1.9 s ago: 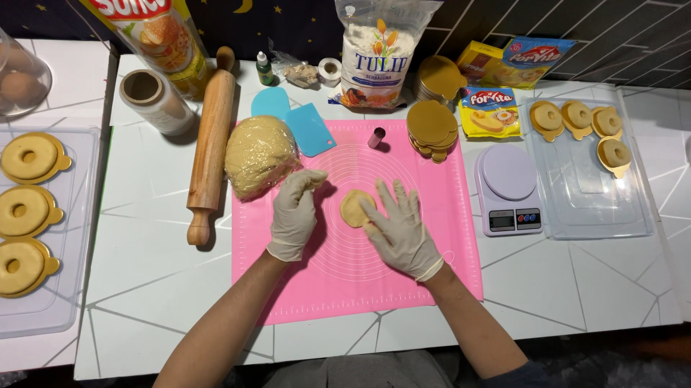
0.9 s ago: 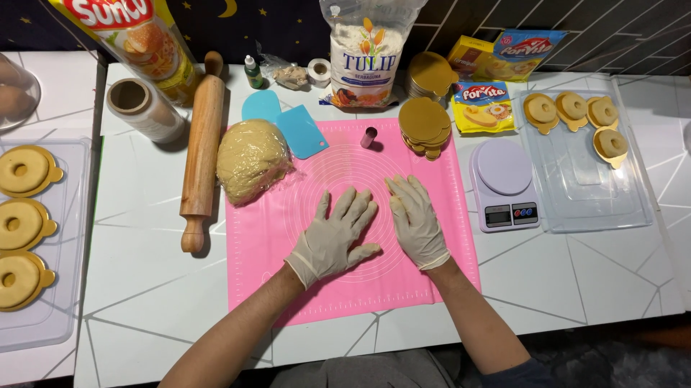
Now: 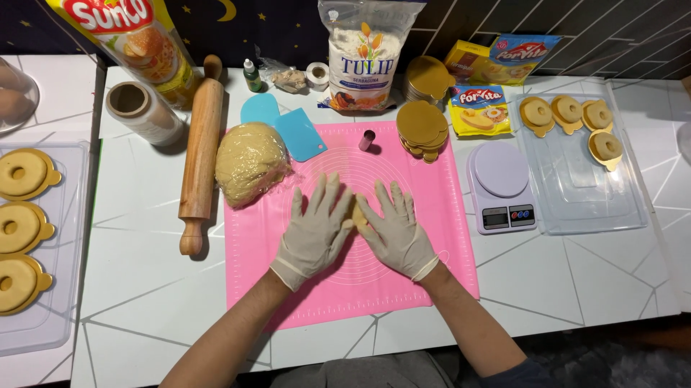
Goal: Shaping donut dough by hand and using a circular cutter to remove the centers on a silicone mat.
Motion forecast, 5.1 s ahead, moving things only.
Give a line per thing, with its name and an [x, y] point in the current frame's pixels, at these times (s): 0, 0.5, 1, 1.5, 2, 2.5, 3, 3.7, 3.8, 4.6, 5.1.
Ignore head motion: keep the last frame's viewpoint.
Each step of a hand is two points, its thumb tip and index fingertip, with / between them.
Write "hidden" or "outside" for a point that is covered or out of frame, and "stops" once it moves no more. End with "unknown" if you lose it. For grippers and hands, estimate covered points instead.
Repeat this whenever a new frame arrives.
left hand: [351, 224]/[350, 191] [353, 229]/[347, 193] [354, 233]/[342, 193] [351, 225]/[349, 189] [338, 212]/[340, 178] [360, 235]/[358, 203] [376, 247]/[370, 207] [342, 209]/[338, 180] [325, 203]/[324, 177] [319, 205]/[327, 184] [322, 203]/[330, 186]
right hand: [360, 228]/[359, 197] [359, 224]/[360, 192] [360, 221]/[361, 190] [392, 196]/[389, 181] [363, 223]/[359, 196] [380, 208]/[376, 189] [387, 203]/[382, 186] [386, 204]/[379, 188] [369, 215]/[367, 192] [342, 246]/[336, 214] [348, 238]/[341, 211]

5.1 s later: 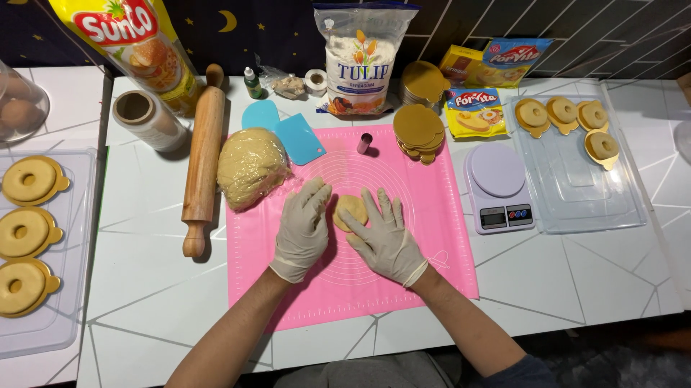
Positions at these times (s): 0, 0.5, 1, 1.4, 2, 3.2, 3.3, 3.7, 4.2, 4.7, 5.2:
small metal cylinder cutter: [365, 143] [365, 143] [365, 143] [365, 143] [364, 144] [384, 176] stops
left hand: [322, 206]/[329, 188] [375, 258]/[365, 209] [376, 254]/[364, 207] [310, 187]/[312, 174] [335, 211]/[338, 185] [324, 195]/[332, 178] [322, 203]/[333, 187] [330, 214]/[340, 182] [331, 221]/[341, 189] [328, 224]/[342, 191] [347, 242]/[363, 211]
right hand: [347, 238]/[340, 212] [406, 195]/[400, 180] [393, 200]/[399, 179] [404, 189]/[409, 170] [358, 148]/[364, 139] [385, 172]/[386, 161] stops

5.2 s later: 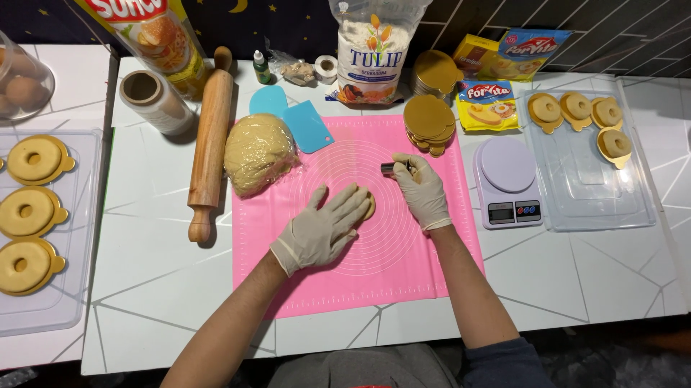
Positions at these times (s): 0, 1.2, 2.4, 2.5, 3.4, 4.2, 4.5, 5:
small metal cylinder cutter: [392, 169] [391, 169] [378, 183] [372, 191] [359, 200] stops
left hand: [354, 233]/[372, 202] [373, 234]/[377, 198] [326, 184]/[331, 169] [315, 179]/[322, 165] [319, 183]/[326, 169] stops
right hand: [394, 165]/[396, 154] [394, 165]/[397, 153] [369, 195]/[366, 173] [371, 198]/[365, 179] [363, 212]/[360, 199] [363, 216]/[363, 203] [361, 210]/[362, 198] [368, 207]/[372, 205]

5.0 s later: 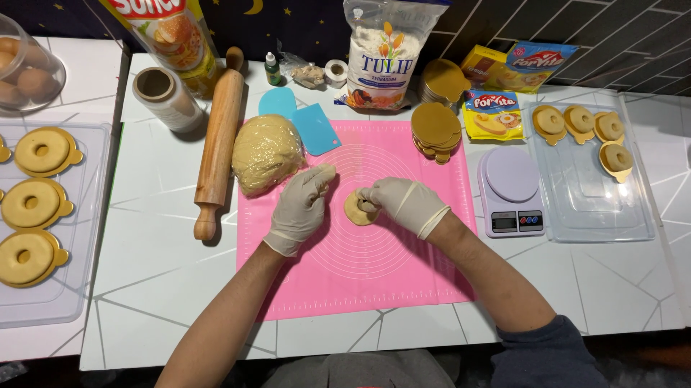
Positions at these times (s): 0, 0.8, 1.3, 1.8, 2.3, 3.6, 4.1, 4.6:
small metal cylinder cutter: [365, 203] [365, 204] [366, 203] [367, 203] [360, 178] [364, 172] [370, 154] [377, 135]
left hand: [325, 188]/[336, 173] [325, 191]/[337, 174] [328, 192]/[337, 180] [325, 186]/[336, 173] [344, 195]/[340, 175] [321, 172]/[315, 167] [263, 147]/[250, 141] [314, 176]/[311, 162]
right hand: [372, 210]/[376, 209] [377, 215]/[373, 209] [371, 214]/[365, 207] [366, 218]/[364, 205] [367, 173]/[363, 160] [374, 173]/[375, 160] [373, 144]/[375, 128] [392, 179]/[389, 173]

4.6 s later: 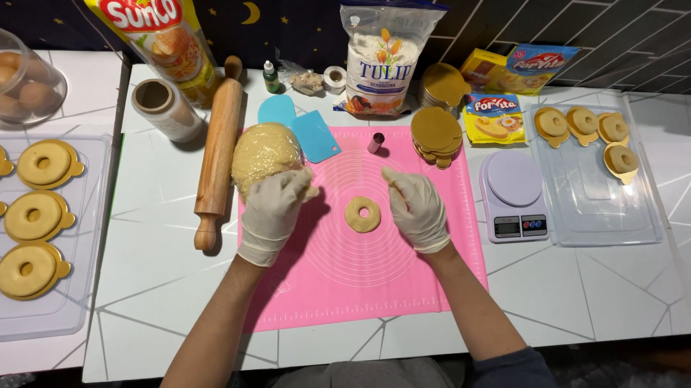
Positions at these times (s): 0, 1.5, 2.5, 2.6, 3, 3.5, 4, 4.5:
round gold cardboard base with tab: [436, 127] [436, 127] [379, 177] [356, 191] [328, 193] [313, 186] [316, 186] [331, 190]
left hand: [314, 184]/[311, 170] [340, 207]/[339, 196] [353, 211]/[337, 175] [348, 202]/[333, 172] [324, 183]/[325, 182] [302, 180]/[303, 172] [304, 183]/[304, 175] [318, 186]/[327, 177]
right hand: [393, 186]/[389, 180] [386, 184]/[387, 164] [390, 171]/[398, 157] [363, 185]/[368, 174] [360, 190]/[357, 189] [365, 210]/[353, 193] [355, 210]/[357, 203] [357, 220]/[356, 215]

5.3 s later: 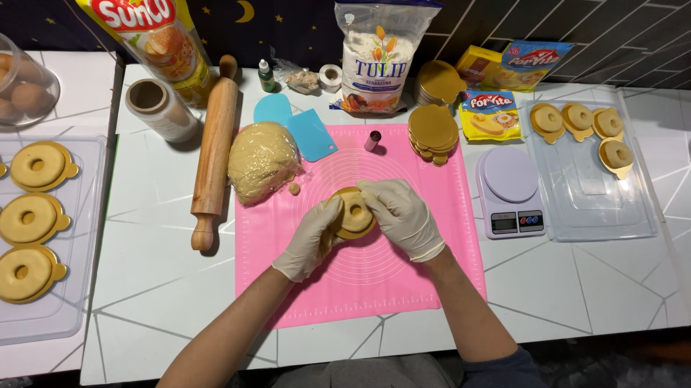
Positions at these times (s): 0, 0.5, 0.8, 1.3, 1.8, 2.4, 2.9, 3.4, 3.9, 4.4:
flat round of donut dough: [355, 212] [346, 214] [346, 218] [350, 220] [342, 215] [330, 205] [330, 200] [331, 198] [335, 195] [337, 200]
round gold cardboard base with tab: [351, 213] [344, 217] [345, 221] [348, 223] [340, 218] [328, 208] [329, 203] [329, 202] stops
left hand: [340, 197]/[349, 197] [352, 210]/[343, 197] [350, 210]/[344, 200] [330, 190]/[347, 199] [328, 188]/[337, 192] [335, 193]/[326, 184] [293, 178]/[321, 177] [299, 177]/[324, 175] [305, 177]/[330, 175] [312, 180]/[331, 179]
right hand: [364, 195]/[359, 190] [365, 209]/[350, 191] [366, 211]/[345, 195] [373, 206]/[342, 196] [358, 215]/[341, 186] [355, 217]/[341, 187] [350, 213]/[345, 174] [338, 222]/[335, 183] stops

